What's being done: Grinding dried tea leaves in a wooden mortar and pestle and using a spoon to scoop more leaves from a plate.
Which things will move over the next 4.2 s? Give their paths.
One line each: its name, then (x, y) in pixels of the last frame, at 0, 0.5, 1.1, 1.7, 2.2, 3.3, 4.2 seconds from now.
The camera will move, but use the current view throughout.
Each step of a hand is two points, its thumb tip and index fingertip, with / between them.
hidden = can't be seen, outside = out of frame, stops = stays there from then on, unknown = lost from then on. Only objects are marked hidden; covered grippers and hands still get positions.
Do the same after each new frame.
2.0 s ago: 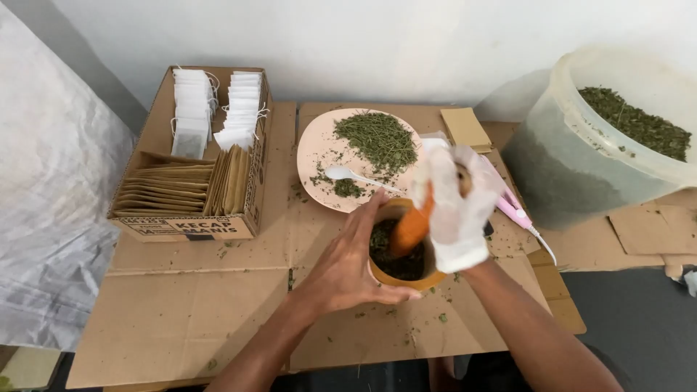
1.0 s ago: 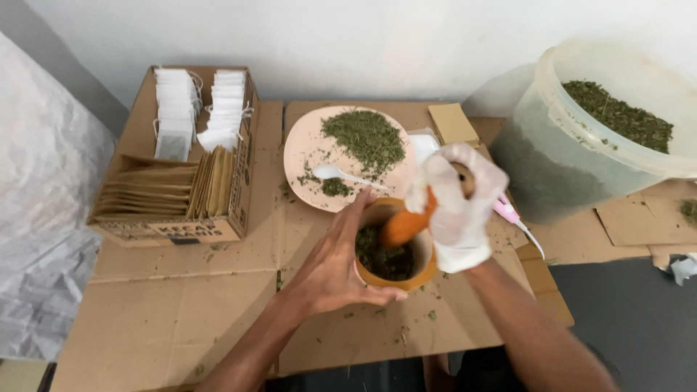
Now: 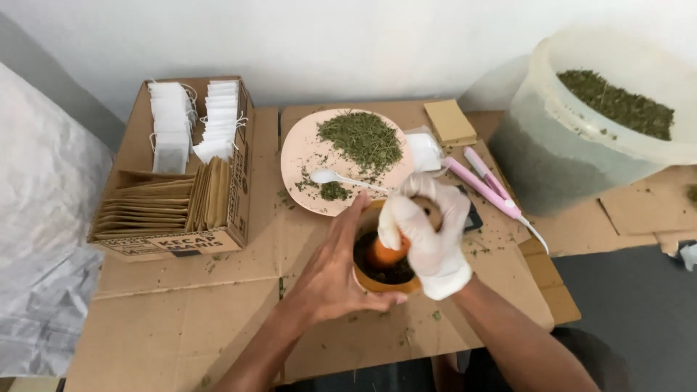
wooden pestle: (401, 233) (419, 220) (428, 215) (392, 229) (406, 231) (364, 220) (383, 202)
right hand: (393, 201)/(393, 225) (393, 163)/(403, 198) (448, 168)/(435, 188) (396, 174)/(386, 205) (406, 172)/(413, 210) (344, 162)/(330, 165) (418, 237)/(418, 236)

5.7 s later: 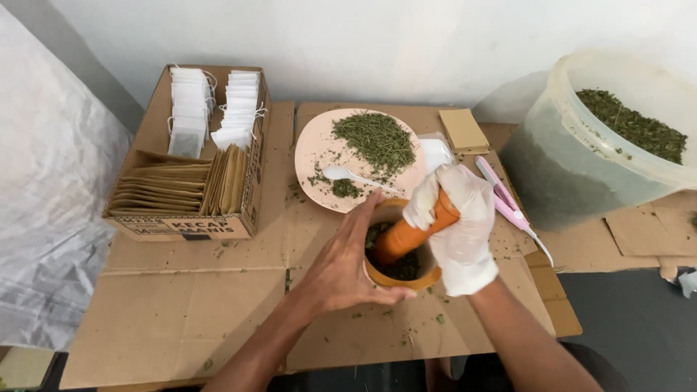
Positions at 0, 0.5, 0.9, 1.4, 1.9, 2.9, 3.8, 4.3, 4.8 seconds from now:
wooden pestle: (417, 224) (420, 209) (426, 209) (418, 221) (409, 234) (433, 231) (422, 234) (408, 222) (422, 227)
right hand: (444, 174)/(441, 219) (459, 169)/(435, 205) (473, 144)/(435, 180) (425, 163)/(418, 193) (408, 170)/(406, 215) (455, 159)/(443, 203) (449, 166)/(428, 205) (400, 182)/(395, 221) (447, 195)/(418, 223)

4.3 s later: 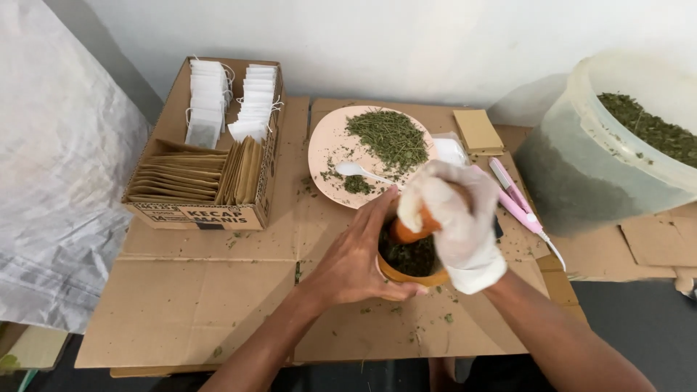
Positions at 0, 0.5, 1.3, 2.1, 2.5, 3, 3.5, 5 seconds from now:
wooden pestle: (425, 218) (436, 223) (421, 212) (451, 207) (440, 223) (435, 231) (433, 217) (428, 223)
right hand: (419, 176)/(412, 216) (467, 191)/(435, 219) (447, 163)/(436, 204) (462, 155)/(483, 122) (451, 167)/(429, 218) (431, 189)/(434, 220) (467, 150)/(456, 191) (407, 183)/(423, 230)

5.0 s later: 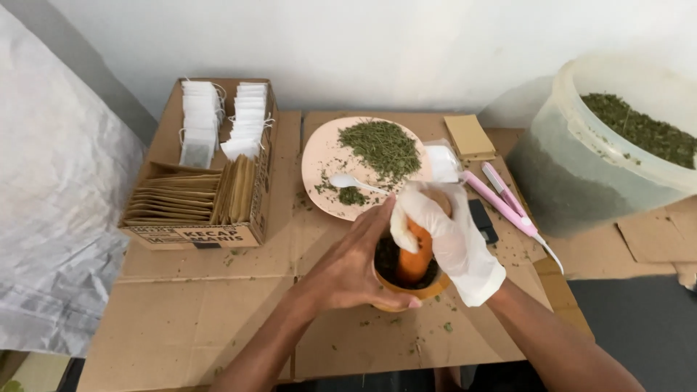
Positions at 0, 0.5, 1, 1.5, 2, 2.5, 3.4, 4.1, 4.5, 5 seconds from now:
wooden pestle: (418, 237) (399, 220) (395, 220) (426, 228) (416, 230) (441, 242) (433, 241) (439, 224) (428, 239) (411, 225)
left hand: (417, 307)/(392, 194) (413, 310)/(389, 211) (412, 301)/(398, 207) (411, 306)/(398, 207) (413, 312)/(394, 206) (418, 318)/(401, 208) (418, 320)/(398, 207) (421, 323)/(399, 208) (422, 319)/(398, 208) (425, 316)/(397, 208)
right hand: (396, 198)/(414, 244) (384, 152)/(379, 200) (399, 192)/(404, 167) (460, 164)/(436, 205) (415, 178)/(401, 218) (450, 192)/(427, 236) (479, 175)/(456, 211) (475, 150)/(437, 181) (465, 164)/(439, 195) (437, 153)/(412, 207)

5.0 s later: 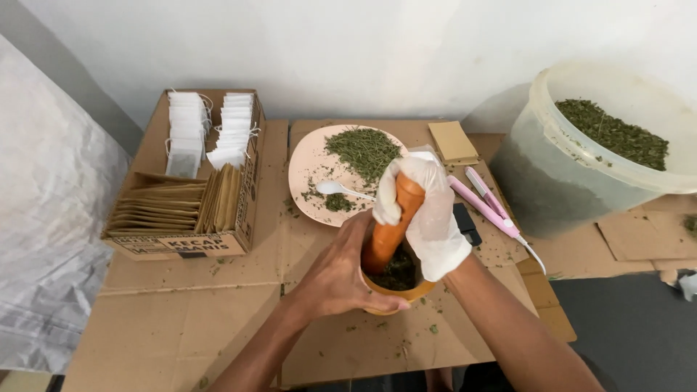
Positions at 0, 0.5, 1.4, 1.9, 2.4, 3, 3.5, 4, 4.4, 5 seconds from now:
wooden pestle: (393, 223) (423, 216) (400, 235) (410, 235) (404, 218) (393, 220) (393, 227) (401, 239) (391, 232) (417, 240)
left hand: (409, 311)/(381, 208) (408, 313)/(383, 207) (409, 314)/(383, 209) (408, 314)/(385, 209) (407, 311)/(383, 205) (407, 311)/(380, 211) (409, 303)/(386, 213) (409, 307)/(372, 194) stops
right hand: (414, 153)/(394, 205) (405, 172)/(397, 221) (401, 178)/(388, 234) (449, 174)/(419, 202) (441, 154)/(414, 193) (385, 158)/(374, 214) (371, 179)/(373, 221) (382, 193)/(398, 241) (394, 181)/(379, 226) (421, 187)/(405, 232)

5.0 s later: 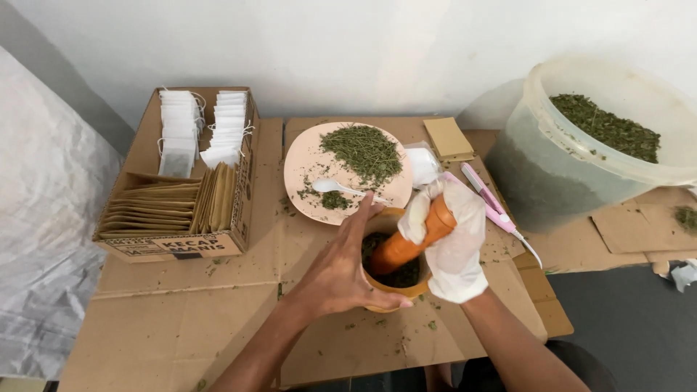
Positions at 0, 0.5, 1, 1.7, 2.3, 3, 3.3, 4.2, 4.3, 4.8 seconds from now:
wooden pestle: (415, 236) (419, 226) (432, 236) (422, 224) (407, 218) (388, 226) (378, 225) stops
left hand: (413, 316)/(371, 195) (409, 313)/(367, 194) (411, 316)/(370, 196) (409, 313)/(373, 199) (410, 313)/(375, 199) (414, 310)/(372, 201) (415, 309)/(375, 208) (418, 312)/(380, 213) stops
right hand: (419, 183)/(403, 228) (461, 166)/(424, 201) (482, 181)/(450, 205) (447, 163)/(412, 206) (419, 157)/(396, 190) (371, 147)/(350, 164) (400, 188)/(405, 187) (426, 249)/(432, 246) (426, 250)/(432, 248) (424, 241)/(437, 244)

